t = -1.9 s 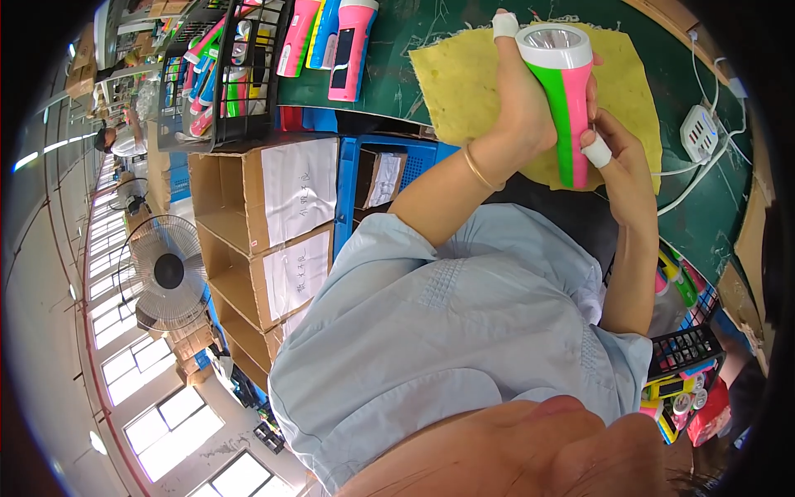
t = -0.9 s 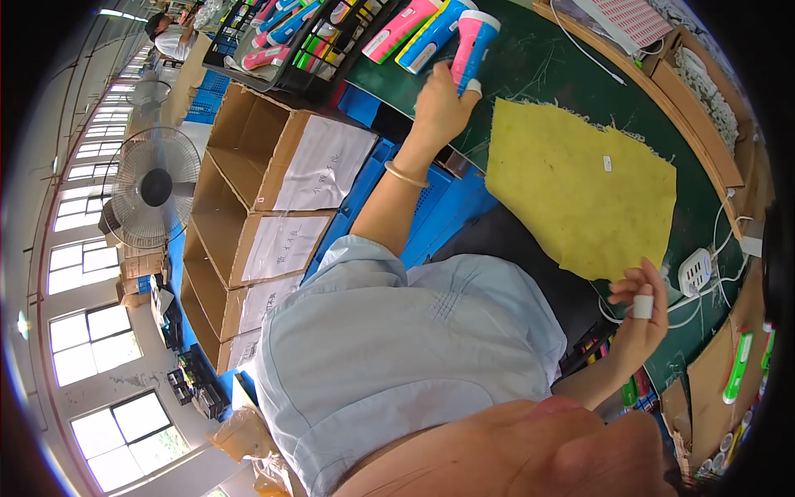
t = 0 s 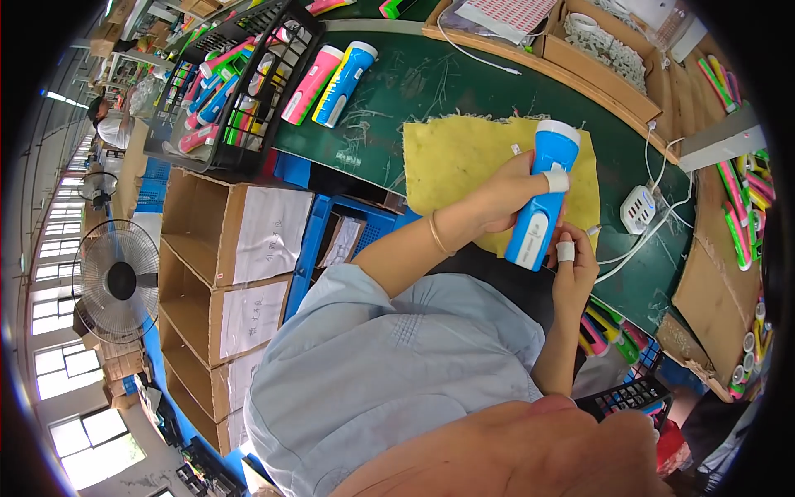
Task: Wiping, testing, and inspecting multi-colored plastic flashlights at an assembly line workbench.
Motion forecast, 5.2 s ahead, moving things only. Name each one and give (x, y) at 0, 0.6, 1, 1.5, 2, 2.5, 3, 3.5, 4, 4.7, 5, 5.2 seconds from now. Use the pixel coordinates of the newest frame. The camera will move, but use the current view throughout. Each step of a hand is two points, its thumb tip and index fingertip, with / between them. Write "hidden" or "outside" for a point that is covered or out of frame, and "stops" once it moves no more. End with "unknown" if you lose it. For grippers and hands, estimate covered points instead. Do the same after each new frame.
blue and pink flashlight: (544, 196) (537, 137) (518, 90) (532, 180) (522, 194) (545, 265) (532, 200) (534, 210) (539, 201) (543, 203) (547, 196) (556, 193)
white USB charging cable: (611, 261) (565, 282) (562, 285) (562, 281) (594, 258) (613, 251) (561, 280) (561, 279) (620, 265) (612, 257) (609, 235) (607, 232)
left hand: (564, 171)/(563, 178) (561, 128)/(541, 97) (536, 100)/(495, 58) (543, 130)/(553, 140) (484, 128)/(545, 152) (540, 286)/(565, 234) (547, 224)/(537, 163) (548, 238)/(542, 183) (551, 227)/(535, 169) (550, 150)/(557, 155) (523, 110)/(564, 141) (542, 137)/(554, 163)
right hand: (560, 236)/(555, 226) (600, 233)/(594, 215) (589, 223)/(584, 213) (555, 238)/(543, 226) (509, 299)/(504, 287) (522, 248)/(537, 220) (578, 244)/(568, 243) (564, 226)/(558, 229) (557, 217)/(561, 221) (552, 223)/(550, 200) (536, 218)/(528, 203) (527, 221)/(525, 196)

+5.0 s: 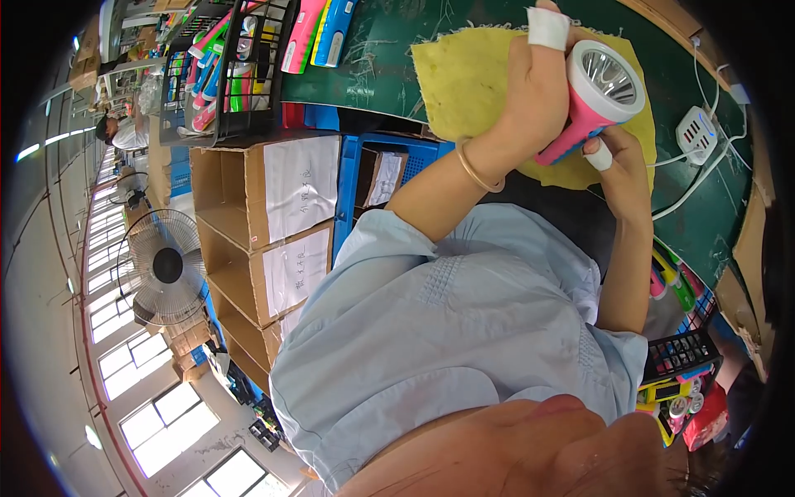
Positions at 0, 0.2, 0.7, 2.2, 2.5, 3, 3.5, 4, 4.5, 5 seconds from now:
blue and pink flashlight: (589, 109) (599, 107) (558, 82) hidden hidden hidden hidden hidden hidden hidden
blue and yellow flashlight: (333, 31) (333, 31) (333, 31) (573, 106) (601, 92) (527, 25) (564, 77) (549, 87) (528, 102) (561, 94)
white USB charging cable: (667, 163) (665, 159) (669, 187) (675, 197) (675, 205) (622, 214) (613, 212) (643, 184) (644, 183) (659, 180)
left hand: (535, 5)/(598, 42) (566, 34)/(591, 69) (469, 21)/(548, 30) (592, 77)/(591, 84) (615, 47)/(623, 68) (559, 7)/outside (563, 35)/(588, 45) (485, 17)/(578, 42) (462, 37)/(561, 48) (531, 44)/(584, 66)
right hand: (580, 137)/(569, 119) (570, 141)/(564, 112) (560, 121)/(597, 96) (619, 159)/(616, 138) (617, 165)/(616, 150) (662, 155)/(649, 137) (605, 124)/(603, 110) (548, 215)/(548, 200) (532, 192)/(566, 137) (551, 137)/(576, 132)

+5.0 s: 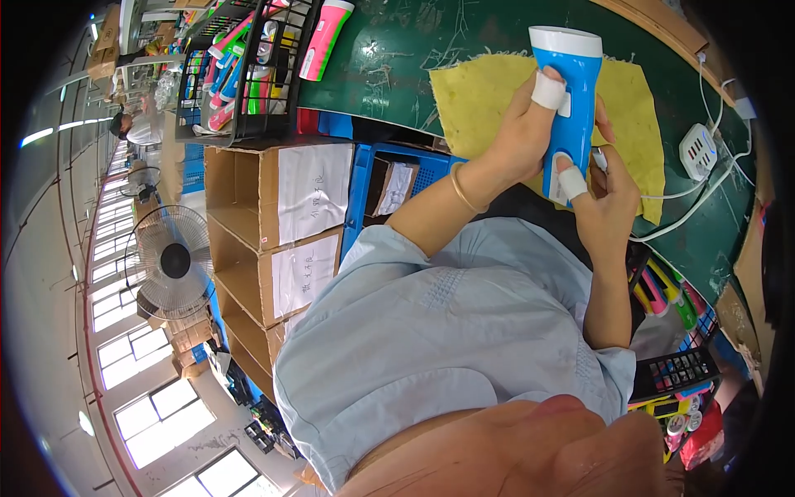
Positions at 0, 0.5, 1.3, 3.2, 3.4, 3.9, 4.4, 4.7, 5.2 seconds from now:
blue and yellow flashlight: (568, 112) (572, 103) (584, 128) (237, 33) stops
green and pink flashlight: (324, 40) (324, 40) (324, 40) (585, 123) (596, 122) (523, 59) (558, 99) (549, 90) (557, 113)
white USB charging cable: (661, 196) (665, 199) (625, 232) (673, 212) (672, 216) (621, 228) (683, 197) (673, 192) (647, 199)
left hand: (541, 63)/(591, 84) (602, 107)/(578, 72) (599, 162)/(579, 102) (615, 97)/(614, 99) (619, 83)/(625, 96) (550, 40)/outside (577, 64)/(596, 74) (551, 54)/(584, 57) (484, 48)/(566, 60)
right hand: (558, 154)/(582, 149) (602, 153)/(591, 140) (620, 146)/(608, 138) (612, 180)/(609, 168) (608, 184)/(606, 171) (646, 173)/(634, 154) (604, 144)/(605, 134) (579, 209)/(574, 186) (545, 229)/(547, 201)

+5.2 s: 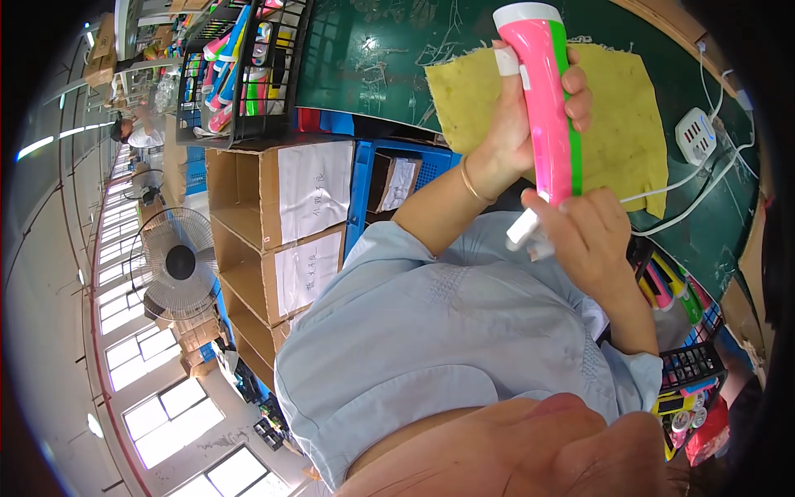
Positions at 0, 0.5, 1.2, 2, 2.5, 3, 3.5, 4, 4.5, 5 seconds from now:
green and pink flashlight: (547, 106) (567, 106) (580, 129) (577, 126) (628, 134) hidden hidden hidden hidden hidden
pink and yellow flashlight: hidden hidden hidden hidden hidden hidden outside (695, 245) (591, 104) (576, 54)
white USB charging cable: (648, 194) (683, 207) (689, 203) (667, 189) (691, 185) (663, 241) (639, 232) (616, 234) (683, 212) (629, 228)
left hand: (478, 42)/(562, 51) (588, 98)/(583, 75) (601, 159)/(585, 93) (589, 83)/(591, 71) (594, 48)/(602, 66) (563, 43)/(551, 8) outside (610, 214)/(601, 86) (613, 72)/(613, 72) (590, 45)/(578, 20)
right hand: (544, 225)/(545, 197) (634, 161)/(624, 155) (611, 143)/(611, 161) (585, 152)/(575, 130) (649, 122)/(613, 123) unknown

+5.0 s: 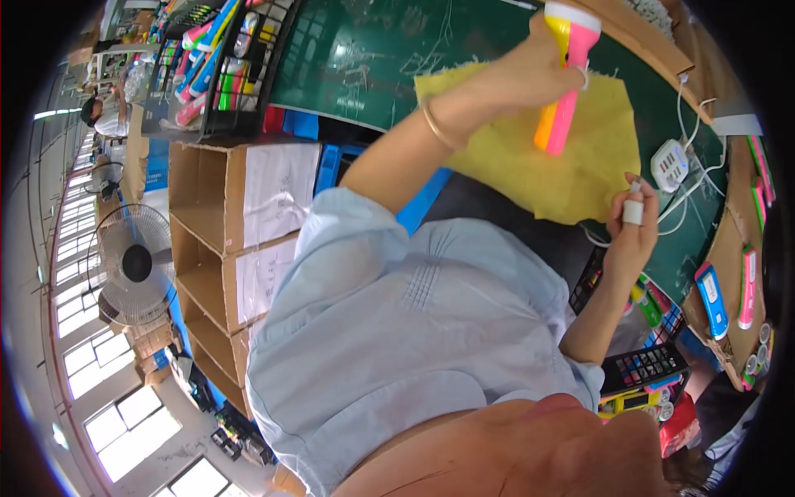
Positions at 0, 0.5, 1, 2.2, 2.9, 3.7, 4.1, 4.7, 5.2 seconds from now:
pink and yellow flashlight: (564, 81) (545, 82) (556, 113) (559, 137) (572, 153) (546, 118) (564, 134) (573, 134) (561, 124)
white USB charging cable: (595, 241) (591, 243) (655, 210) (630, 210) (598, 240) (595, 239) (642, 213) (631, 194) (648, 220)
left hand: (581, 75)/(572, 50) (558, 47)/(569, 49) (543, 68)/(587, 86) (546, 105)/(583, 119) (586, 177)/(584, 119) (567, 122)/(545, 76) (557, 65)/(576, 90) (542, 55)/(593, 99) (503, 51)/(569, 81)
right hand: (635, 191)/(630, 174) (608, 167)/(605, 158) (558, 199)/(564, 162) (541, 187)/(557, 171) (612, 193)/(598, 191) (624, 196)/(620, 170) (566, 163)/(559, 143) (566, 159)/(549, 141) (568, 158)/(590, 137)

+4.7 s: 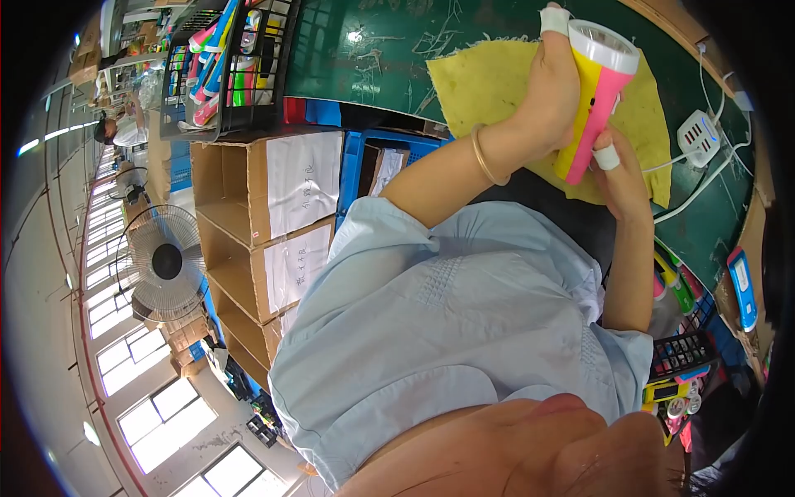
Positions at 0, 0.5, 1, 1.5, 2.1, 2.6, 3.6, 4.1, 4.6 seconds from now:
pink and yellow flashlight: (594, 102) (580, 92) hidden (764, 247) stops
green and pink flashlight: hidden hidden hidden outside (629, 130) (646, 133) (603, 123) (594, 119) (596, 115)
white USB charging cable: (661, 166) (681, 195) (656, 230) (637, 221) (679, 194) (688, 194) (685, 206) (676, 199) (680, 204)
left hand: (551, 20)/(611, 64) (509, 19)/(584, 46) outside outside (573, 98)/(577, 81) unknown
right hand: (590, 130)/(571, 111) (592, 128)/(613, 105) unknown

